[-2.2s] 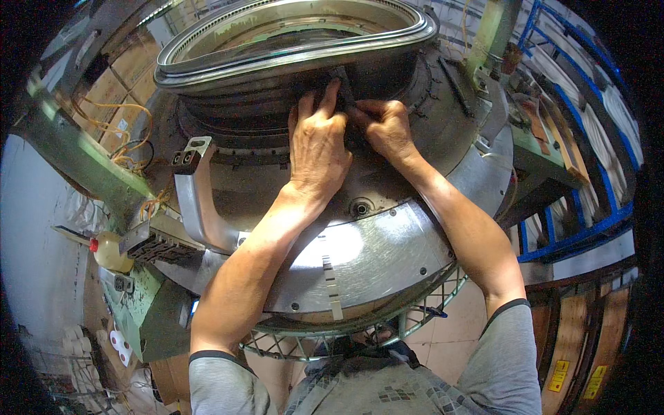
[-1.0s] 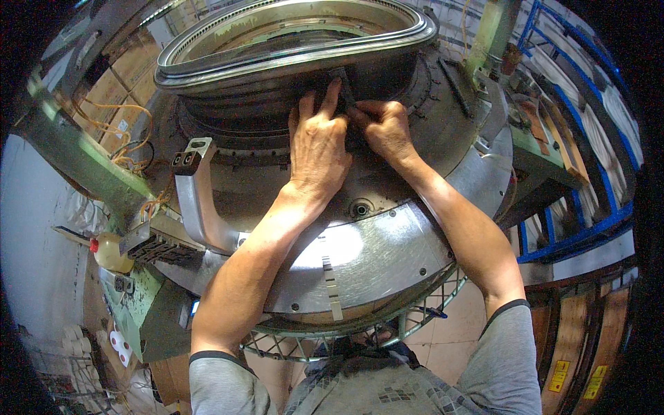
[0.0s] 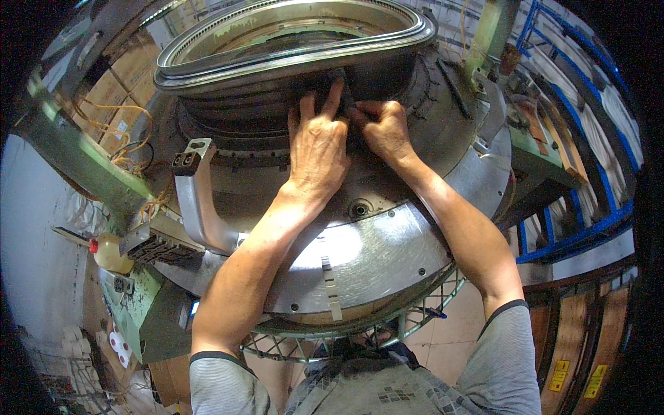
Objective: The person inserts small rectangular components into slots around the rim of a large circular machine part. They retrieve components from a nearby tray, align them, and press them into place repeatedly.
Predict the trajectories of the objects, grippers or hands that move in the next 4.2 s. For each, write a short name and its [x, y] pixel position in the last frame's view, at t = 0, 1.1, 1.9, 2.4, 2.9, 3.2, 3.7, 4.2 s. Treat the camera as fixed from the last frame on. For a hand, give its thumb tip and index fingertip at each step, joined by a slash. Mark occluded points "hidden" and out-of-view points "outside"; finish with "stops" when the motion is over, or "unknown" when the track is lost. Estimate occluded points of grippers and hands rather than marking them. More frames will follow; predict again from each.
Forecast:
bunch of thin metal needles: [345, 91] [347, 91] [344, 96] [339, 104] [345, 119] [339, 96] hidden hidden
left hand: [337, 147]/[343, 123] [331, 149]/[341, 129] [319, 129]/[337, 97] [306, 121]/[340, 77] [291, 144]/[297, 144] [285, 112]/[286, 113] [300, 109]/[296, 112] [295, 157]/[295, 147]
right hand: [357, 118]/[350, 108] [348, 110]/[353, 106] [350, 114]/[355, 113] [337, 122]/[347, 122] [367, 151]/[367, 149] [336, 112]/[348, 110] [339, 93]/[361, 92] [325, 86]/[331, 91]

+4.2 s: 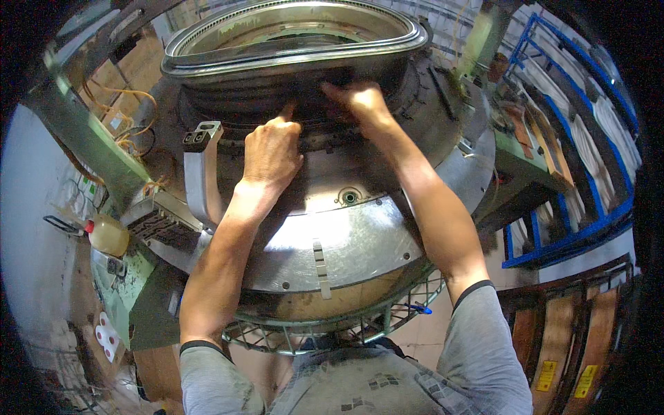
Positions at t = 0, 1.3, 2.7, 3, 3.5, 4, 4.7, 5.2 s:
bunch of thin metal needles: [321, 259] [318, 256] [337, 127] [332, 111] [347, 103] [352, 97] stops
small dark hand tool: hidden [304, 155] [316, 115] [312, 99] [329, 97] [344, 106] [342, 118] [344, 118]
left hand: [292, 148]/[292, 139] [296, 160]/[300, 141] [334, 122]/[332, 117] [326, 114]/[327, 108] [338, 107]/[335, 98] [324, 112]/[338, 103] [325, 125]/[335, 121] [327, 126]/[339, 120]
right hand: [323, 84]/[328, 90] [335, 289]/[342, 263] [340, 138]/[333, 128] [333, 121]/[329, 123] [347, 116]/[344, 121] [353, 111]/[350, 112] stops

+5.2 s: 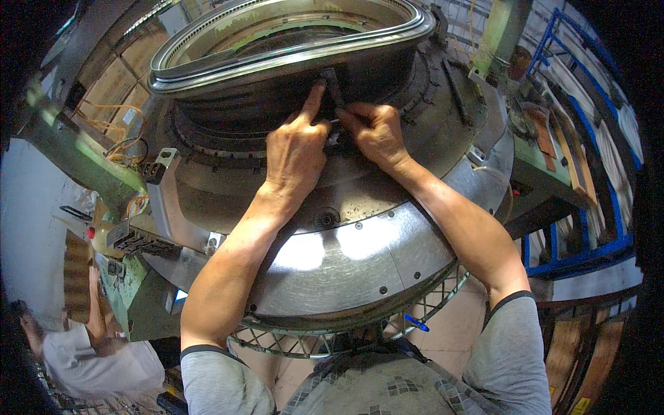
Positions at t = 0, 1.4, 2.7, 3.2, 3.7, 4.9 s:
left hand: [311, 135]/[325, 127] [313, 136]/[330, 127] [309, 138]/[323, 130] [310, 135]/[327, 126] [309, 134]/[324, 124] [286, 119]/[330, 76]

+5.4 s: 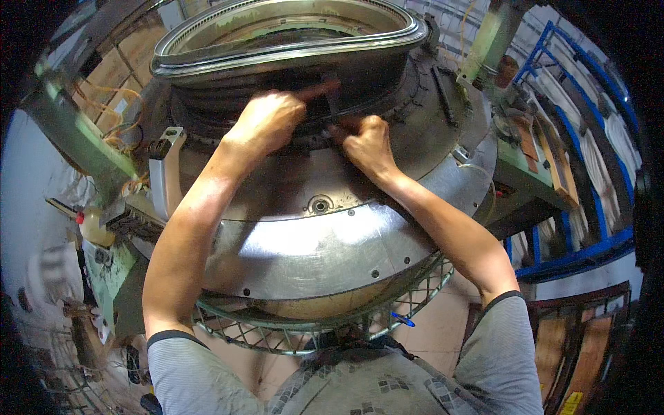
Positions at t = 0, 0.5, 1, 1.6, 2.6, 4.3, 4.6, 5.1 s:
bunch of thin metal needles: [333, 104] [330, 90] [327, 87] [324, 85] [328, 99] [350, 89] stops
left hand: [284, 115]/[331, 79] [285, 100]/[284, 102] [294, 107]/[297, 108] [292, 109]/[297, 96] [330, 99]/[333, 95] [334, 126]/[344, 111] stops
right hand: [336, 130]/[337, 128] [325, 105]/[335, 105] [323, 88]/[351, 89] [332, 72]/[323, 76] [336, 118]/[333, 113] [359, 112]/[348, 105] stops

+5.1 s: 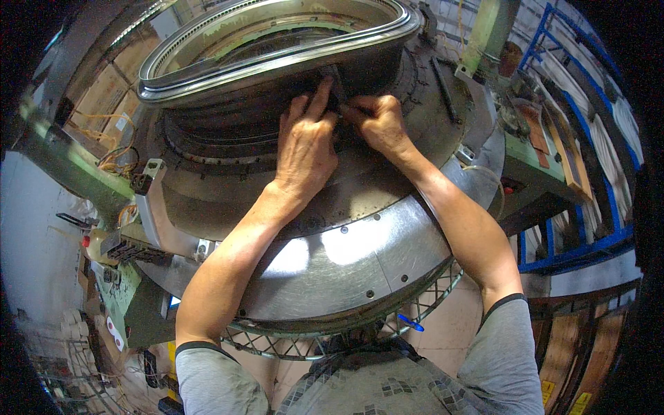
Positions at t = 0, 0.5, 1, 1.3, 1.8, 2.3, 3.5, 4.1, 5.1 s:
bunch of thin metal needles: [339, 91] [341, 92] [340, 91] [341, 91] [340, 91] [340, 91] [336, 96] [338, 113] [335, 85]
left hand: [324, 138]/[331, 123] [324, 140]/[330, 125] [323, 142]/[330, 125] [323, 143]/[331, 121] [319, 144]/[337, 115] [323, 141]/[330, 121] [291, 127]/[320, 91] [297, 132]/[324, 103] [309, 141]/[298, 132]
right hand: [349, 114]/[342, 109] [345, 111]/[343, 110] [355, 116]/[345, 108] [357, 118]/[346, 107] [354, 116]/[344, 107] [341, 107]/[346, 107] [338, 112]/[343, 107] [353, 141]/[355, 137] [328, 87]/[353, 82]

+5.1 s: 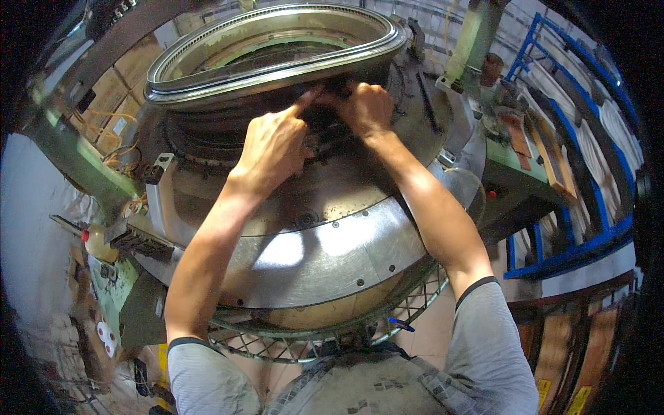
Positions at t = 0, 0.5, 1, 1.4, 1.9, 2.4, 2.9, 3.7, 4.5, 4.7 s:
left hand: [304, 146]/[294, 137] [298, 151]/[286, 150] [290, 151]/[293, 140] [298, 144]/[315, 119] [244, 153]/[259, 128] [468, 197]/[472, 176] [542, 179]/[545, 170] [537, 155]/[537, 148] stops
right hand: [322, 98]/[344, 94] [331, 91]/[325, 90] [324, 108]/[328, 106] [363, 85]/[361, 85] [371, 146]/[371, 144] [557, 170]/[554, 171] [543, 149]/[540, 146] stops

